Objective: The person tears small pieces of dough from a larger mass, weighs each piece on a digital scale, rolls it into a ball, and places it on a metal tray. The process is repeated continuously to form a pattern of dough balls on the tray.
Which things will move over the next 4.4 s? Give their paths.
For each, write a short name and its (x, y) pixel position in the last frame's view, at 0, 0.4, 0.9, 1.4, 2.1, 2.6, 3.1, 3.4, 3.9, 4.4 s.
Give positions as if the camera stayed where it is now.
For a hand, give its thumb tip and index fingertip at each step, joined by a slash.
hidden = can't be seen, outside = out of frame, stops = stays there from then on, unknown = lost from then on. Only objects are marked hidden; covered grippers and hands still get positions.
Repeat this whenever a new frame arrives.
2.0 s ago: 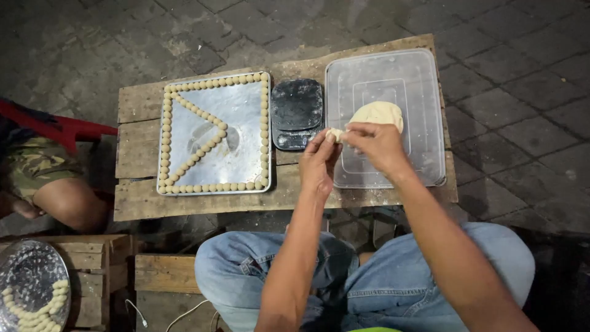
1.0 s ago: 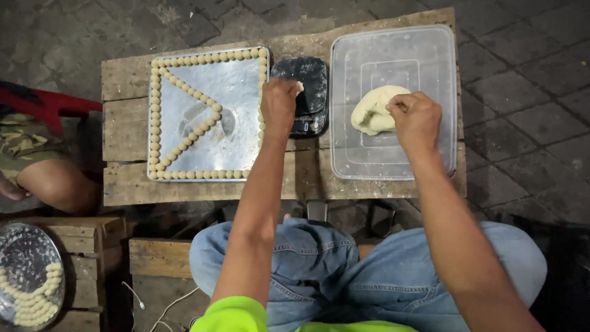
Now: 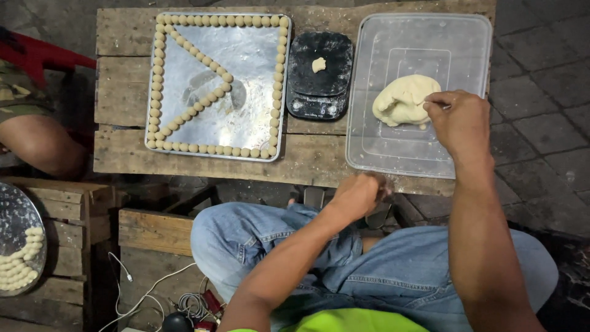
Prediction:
small dough piece: (319, 65) (319, 65) (319, 65) (321, 64) (320, 65) (317, 65) (359, 122) (362, 118) hidden hidden
left hand: (375, 194)/(376, 193) (395, 106)/(393, 93) (371, 103)/(373, 100) (308, 68)/(315, 75) (301, 100)/(296, 92) (318, 70)/(315, 62) (362, 127)/(359, 114) (360, 123)/(356, 116) (344, 108)/(357, 102) (360, 146)/(381, 127)
right hand: (428, 105)/(428, 98) (409, 108)/(411, 91) (400, 103)/(403, 98) (406, 97)/(409, 94) (405, 143)/(401, 142) (367, 135)/(372, 131) (363, 124)/(369, 112) (365, 122)/(369, 116) (343, 133)/(344, 128) (373, 138)/(371, 89)

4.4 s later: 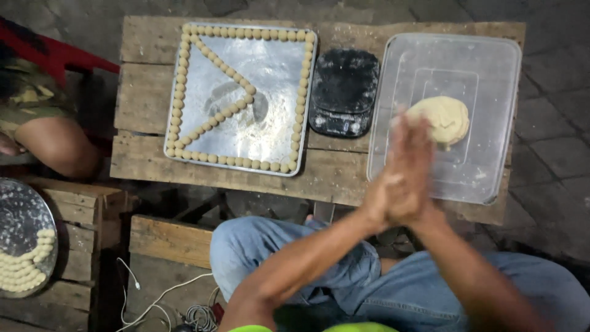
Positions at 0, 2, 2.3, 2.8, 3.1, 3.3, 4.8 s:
small dough piece: hidden hidden hidden hidden hidden (395, 144) (304, 42)
left hand: (394, 169)/(412, 148) (405, 155)/(423, 154) (401, 137)/(420, 140) (387, 132)/(399, 139) (391, 154)/(394, 147) (397, 146)/(392, 130) (357, 83)/(364, 58)
right hand: (408, 162)/(409, 112) (392, 169)/(396, 117) (390, 165)/(394, 113) (374, 172)/(373, 120) (378, 163)/(368, 117) (421, 140)/(405, 103) (446, 134)/(468, 114)

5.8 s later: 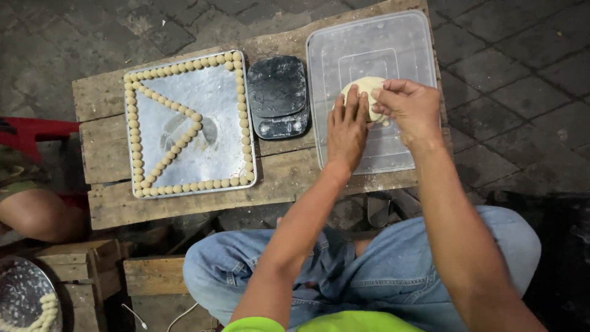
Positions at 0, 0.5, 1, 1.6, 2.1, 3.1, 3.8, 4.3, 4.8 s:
small dough piece: (376, 100) (364, 104) (321, 96) (281, 89) (281, 89) (281, 89) (281, 89) (304, 98) (310, 132)
left hand: (368, 124)/(365, 96) (358, 110)/(358, 97) (288, 90)/(277, 83) (365, 122)/(368, 105) (359, 111)/(349, 93) (229, 131)/(208, 116) (266, 109)/(254, 96) (304, 101)/(303, 100) (308, 130)/(307, 127)
right hand: (377, 98)/(381, 87) (368, 106)/(371, 95) (376, 117)/(389, 99) (379, 109)/(381, 99) (361, 95)/(354, 97) (375, 88)/(373, 83) (372, 90)/(374, 81) (333, 117)/(337, 101) (309, 140)/(308, 130)

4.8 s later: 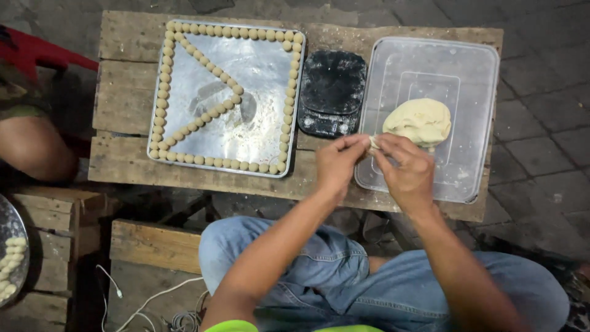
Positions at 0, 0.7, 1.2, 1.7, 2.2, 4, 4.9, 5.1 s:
small dough piece: (373, 142) (380, 139) (386, 142) (381, 139) (387, 142) hidden (285, 53) (288, 54)
left hand: (369, 139)/(366, 135) (379, 139)/(373, 133) (387, 139)/(385, 138) (378, 138)/(375, 129) (379, 141)/(380, 138) (398, 152)/(409, 141) (281, 58)/(274, 44) (283, 62)/(277, 43)
right hand: (372, 150)/(376, 140) (380, 149)/(389, 137) (386, 144)/(392, 133) (379, 146)/(388, 135) (393, 149)/(395, 136) (383, 162)/(398, 111) (488, 110)/(490, 85) (483, 110)/(486, 86)

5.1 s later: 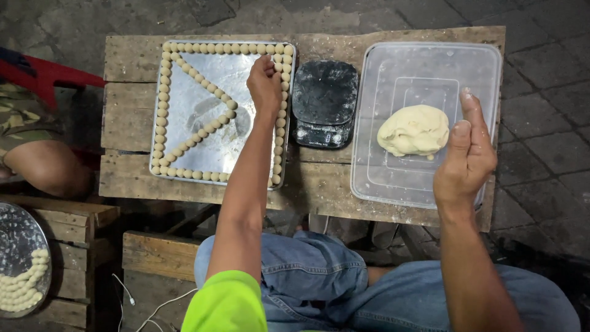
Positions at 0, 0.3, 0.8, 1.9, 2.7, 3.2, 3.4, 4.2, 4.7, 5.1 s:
small dough piece: hidden hidden hidden (431, 139) (425, 136) (362, 108) (334, 92) (326, 94) stops
left hand: (275, 74)/(268, 56) (273, 73)/(271, 53) (273, 72)/(263, 52) (418, 153)/(431, 127) (435, 159)/(424, 130) (364, 117)/(360, 105) (335, 99)/(331, 94) (401, 205)/(400, 193) (390, 201)/(394, 191) (394, 199)/(393, 194)
right hand: (464, 124)/(469, 98) (472, 121)/(478, 99) (459, 134)/(469, 121) (429, 144)/(434, 135) (435, 136)/(439, 122) (438, 152)/(443, 138) (453, 137)/(460, 124) (428, 146)/(441, 130) (431, 141)/(435, 135) (351, 111)/(354, 106)

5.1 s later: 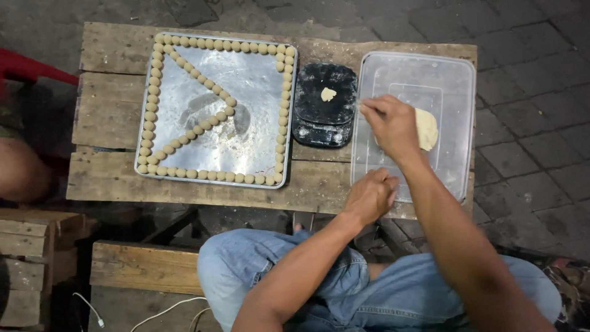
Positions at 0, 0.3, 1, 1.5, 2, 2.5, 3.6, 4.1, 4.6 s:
small dough piece: (328, 94) (325, 95) (338, 93) (384, 144) (362, 150) (373, 144) hidden hidden hidden
left hand: (393, 194)/(392, 190) (395, 191)/(388, 188) (359, 144)/(356, 137) (389, 151)/(385, 136) (366, 143)/(362, 136) (378, 138)/(371, 131) (373, 142)/(384, 125) (366, 139)/(392, 145) (375, 177)/(369, 137)
right hand: (359, 109)/(362, 104) (324, 99)/(328, 97) (342, 93)/(344, 90) (391, 149)/(397, 140) (366, 159)/(366, 150) (376, 150)/(384, 138) (410, 149)/(404, 108) (389, 165)/(397, 125) (377, 172)/(386, 125)

